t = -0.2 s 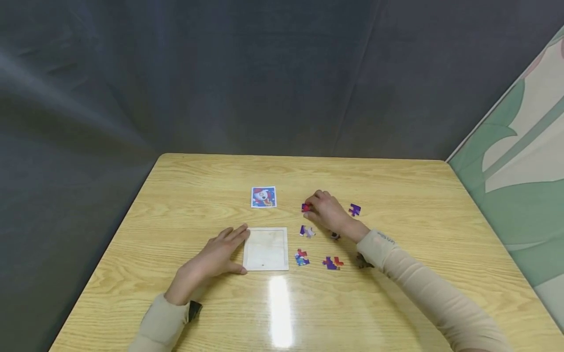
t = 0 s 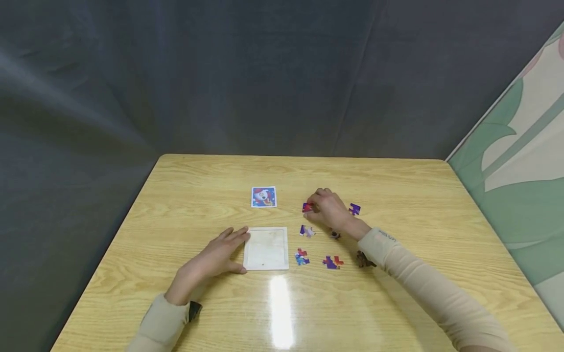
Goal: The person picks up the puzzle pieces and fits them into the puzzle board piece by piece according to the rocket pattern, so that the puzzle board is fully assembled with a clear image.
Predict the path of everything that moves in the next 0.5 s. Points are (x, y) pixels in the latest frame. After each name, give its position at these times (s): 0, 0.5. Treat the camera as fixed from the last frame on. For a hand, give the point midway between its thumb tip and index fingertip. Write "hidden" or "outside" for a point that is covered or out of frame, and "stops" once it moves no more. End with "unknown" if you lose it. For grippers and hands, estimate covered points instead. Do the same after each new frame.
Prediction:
red and purple corner puzzle piece: (308, 207) (275, 223)
right hand: (312, 210) (279, 225)

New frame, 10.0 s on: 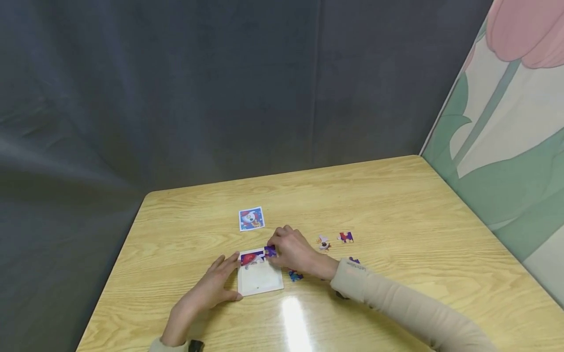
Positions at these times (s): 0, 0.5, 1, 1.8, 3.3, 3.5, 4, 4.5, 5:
right hand: (274, 254) (274, 257) (272, 258) (290, 233) (301, 248) (301, 250) stops

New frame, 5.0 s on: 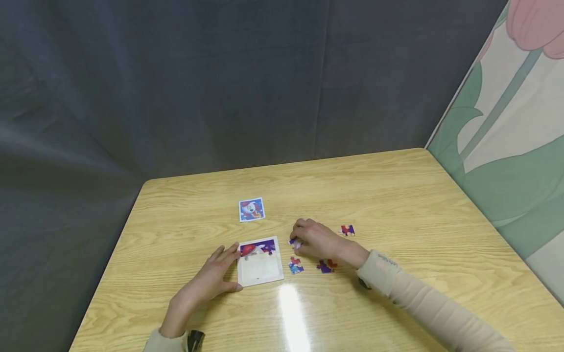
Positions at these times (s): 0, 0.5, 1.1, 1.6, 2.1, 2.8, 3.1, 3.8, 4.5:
white puzzle piece with purple edge: (296, 242) (296, 246) (296, 240) (290, 243) (266, 252) (256, 255) stops
right hand: (299, 246) (298, 248) (301, 242) (296, 244) (273, 253) (264, 251) (300, 234) (347, 228) (342, 232)

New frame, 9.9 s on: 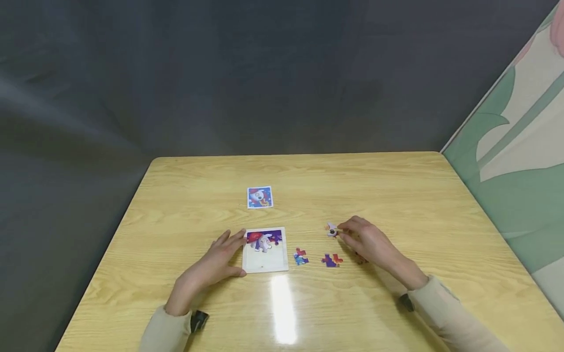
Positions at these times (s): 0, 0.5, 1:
right hand: (346, 234) (344, 234) (277, 247)

